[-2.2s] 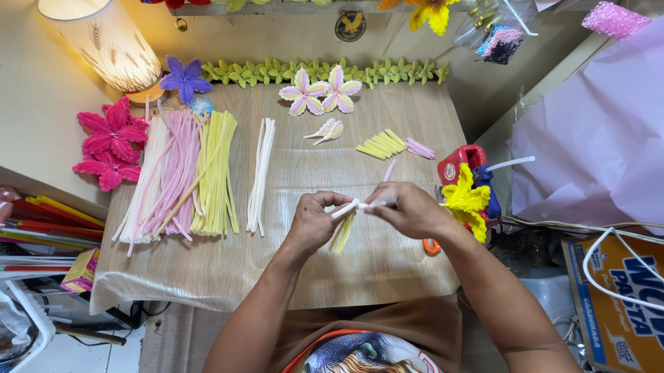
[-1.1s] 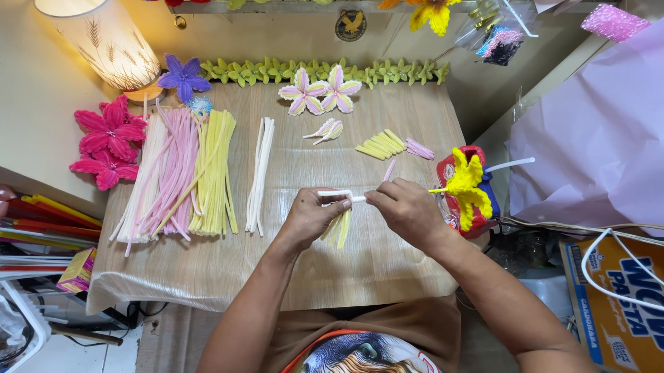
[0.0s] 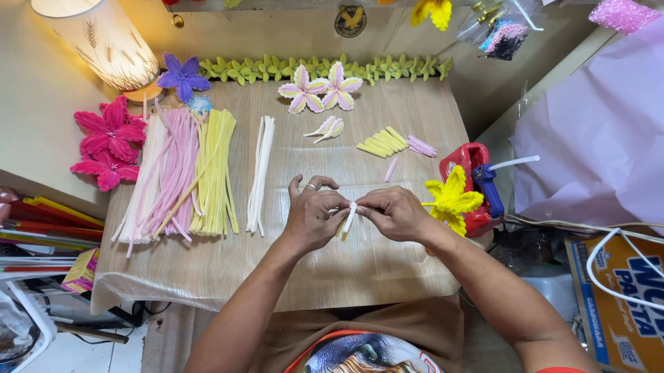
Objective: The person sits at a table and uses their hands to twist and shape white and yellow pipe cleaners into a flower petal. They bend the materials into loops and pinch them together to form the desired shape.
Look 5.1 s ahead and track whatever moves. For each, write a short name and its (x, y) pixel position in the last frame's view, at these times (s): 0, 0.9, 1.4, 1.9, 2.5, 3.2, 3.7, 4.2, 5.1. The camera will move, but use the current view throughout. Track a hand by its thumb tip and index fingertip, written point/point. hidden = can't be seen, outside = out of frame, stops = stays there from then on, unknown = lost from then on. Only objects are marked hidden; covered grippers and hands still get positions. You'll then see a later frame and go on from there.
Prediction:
white, yellow and pink pipe cleaner petal: (351, 211) (323, 176) (325, 183) (346, 186) (353, 186) (357, 199) (355, 196) (363, 208) (327, 166)
yellow flower on a wooden stick: (451, 201) (450, 180) (437, 120) (436, 130) stops
left hand: (348, 212)/(352, 211) (318, 176)/(326, 169) (329, 183)/(336, 176) (347, 185)/(355, 182) (358, 193)/(355, 191) (351, 201)/(350, 200) (342, 192)/(344, 190) (356, 210)/(356, 208) (323, 179)/(323, 179)
right hand: (358, 208)/(351, 210) (380, 153)/(375, 166) (469, 82)/(467, 76) (390, 165)/(380, 152) (362, 200)/(354, 199) (368, 192)/(367, 194) (381, 196)/(381, 200) (366, 213)/(367, 225) (351, 200)/(353, 203)

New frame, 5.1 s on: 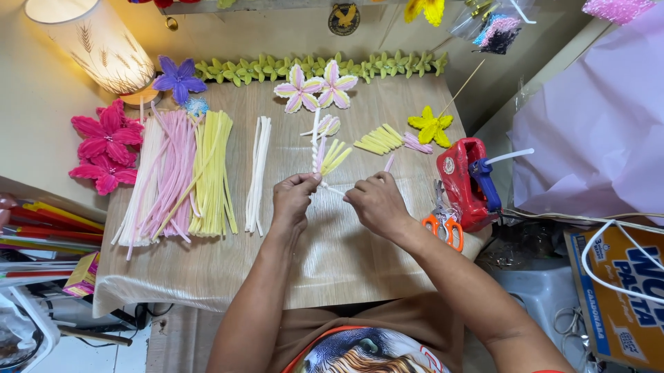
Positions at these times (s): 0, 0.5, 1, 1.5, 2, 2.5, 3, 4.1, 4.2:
white, yellow and pink pipe cleaner petal: (323, 164) (338, 191) (349, 208) (348, 209) (347, 210) (356, 210) (354, 211) (345, 210) (345, 209)
left hand: (319, 176)/(318, 177) (324, 196)/(324, 198) (327, 210)/(325, 211) (330, 208)/(326, 209) (333, 208)/(328, 206) (366, 234)/(349, 209) (367, 236)/(349, 208) (339, 224)/(336, 223) (343, 223)/(337, 223)
right hand: (347, 197)/(350, 201) (370, 217)/(372, 220) (360, 197)/(358, 197) (358, 204)/(358, 202) (356, 214)/(354, 213) (358, 215)/(355, 205) (355, 216)/(356, 211) stops

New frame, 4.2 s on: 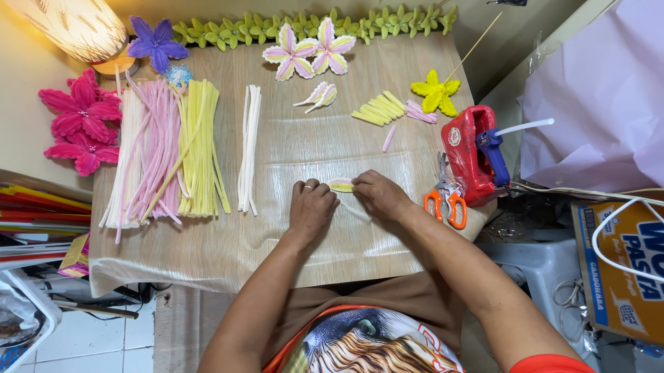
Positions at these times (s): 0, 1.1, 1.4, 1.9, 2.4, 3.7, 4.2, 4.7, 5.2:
white, yellow and pink pipe cleaner petal: (341, 186) (353, 189) (349, 187) (357, 186) (356, 187) (342, 185) (358, 187) (355, 188) (351, 188)
left hand: (340, 201)/(334, 201) (364, 212)/(350, 182) (361, 209)/(346, 180) (370, 212)/(352, 180) (370, 213)/(353, 181) (349, 201)/(325, 174) (372, 211)/(354, 180) stops

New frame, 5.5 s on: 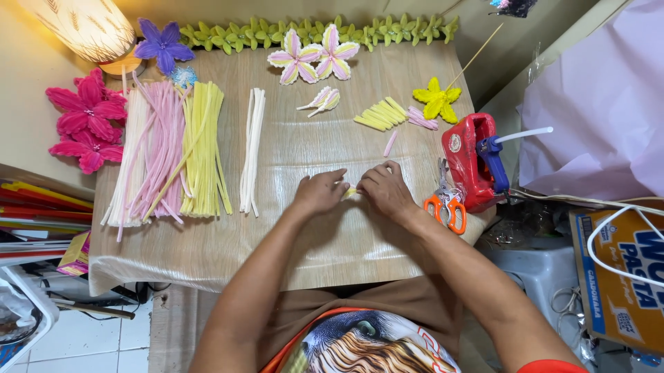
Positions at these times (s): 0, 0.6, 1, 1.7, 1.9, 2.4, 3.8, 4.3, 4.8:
white, yellow and pink pipe cleaner petal: (350, 192) (345, 207) (355, 189) (357, 196) (357, 194) (355, 197) (354, 196) (361, 198) hidden
left hand: (346, 185)/(345, 170) (360, 199)/(362, 206) (341, 195)/(350, 171) (367, 216)/(354, 187) (365, 217)/(355, 187) (363, 218)/(355, 187) (359, 212)/(351, 187) (358, 199)/(361, 209) (361, 199)/(364, 199)
right hand: (358, 188)/(362, 187) (362, 195)/(364, 195) (364, 188)/(367, 187) (361, 200)/(367, 205) (362, 198)/(366, 199) (355, 196)/(355, 198) (356, 196)/(360, 198) (363, 198)/(365, 195) (366, 194)/(371, 195)

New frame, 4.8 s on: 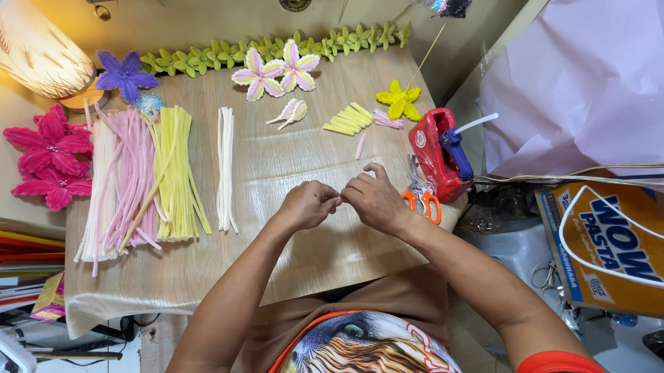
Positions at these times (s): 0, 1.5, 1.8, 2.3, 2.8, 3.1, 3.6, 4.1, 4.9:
white, yellow and pink pipe cleaner petal: hidden (350, 195) (349, 195) (350, 195) (342, 188) (341, 204) (346, 203) (339, 204) (333, 227)
left hand: (337, 202)/(340, 202) (344, 198)/(347, 200) (342, 197)/(342, 206) (345, 201)/(346, 203) (337, 189)/(340, 197) (339, 206)/(342, 214) (340, 211)/(339, 218) (336, 208)/(338, 209) (344, 225)/(343, 234)
right hand: (342, 197)/(347, 197) (355, 186)/(353, 188) (347, 199)/(346, 196) (349, 191)/(354, 205) (349, 190)/(345, 169) (340, 205)/(347, 206) (349, 211)/(343, 199) (340, 201)/(346, 202) (344, 223)/(355, 216)

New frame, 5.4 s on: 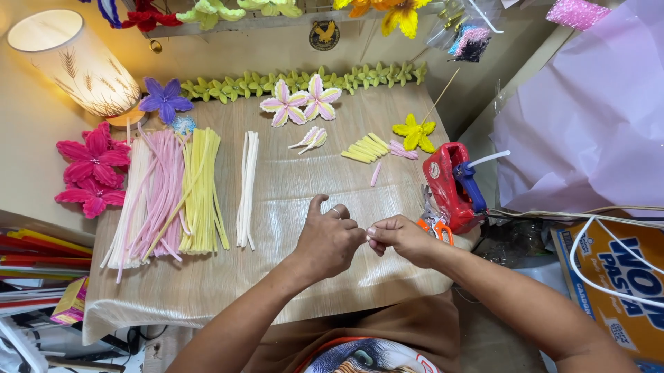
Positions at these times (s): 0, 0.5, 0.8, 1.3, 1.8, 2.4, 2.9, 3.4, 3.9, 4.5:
white, yellow and pink pipe cleaner petal: (368, 235) (362, 228) (363, 232) (348, 255) (366, 218) (352, 181) (345, 184) (378, 203) (371, 201) (368, 199)
left hand: (363, 237)/(360, 242) (360, 233)/(363, 237) (357, 236)/(360, 238) (356, 254)/(359, 262) (360, 218)/(359, 222) (346, 197)/(337, 181) (367, 201)/(368, 199) (362, 214)/(364, 231) (367, 218)/(373, 229) (359, 216)/(367, 225)
right hand: (369, 232)/(372, 247) (364, 228)/(368, 225) (367, 233)/(373, 240) (360, 252)/(369, 250) (366, 215)/(368, 229) (364, 203)/(357, 207) (361, 203)/(356, 203) (357, 203)/(335, 195) (361, 196)/(339, 197) (362, 192)/(353, 196)

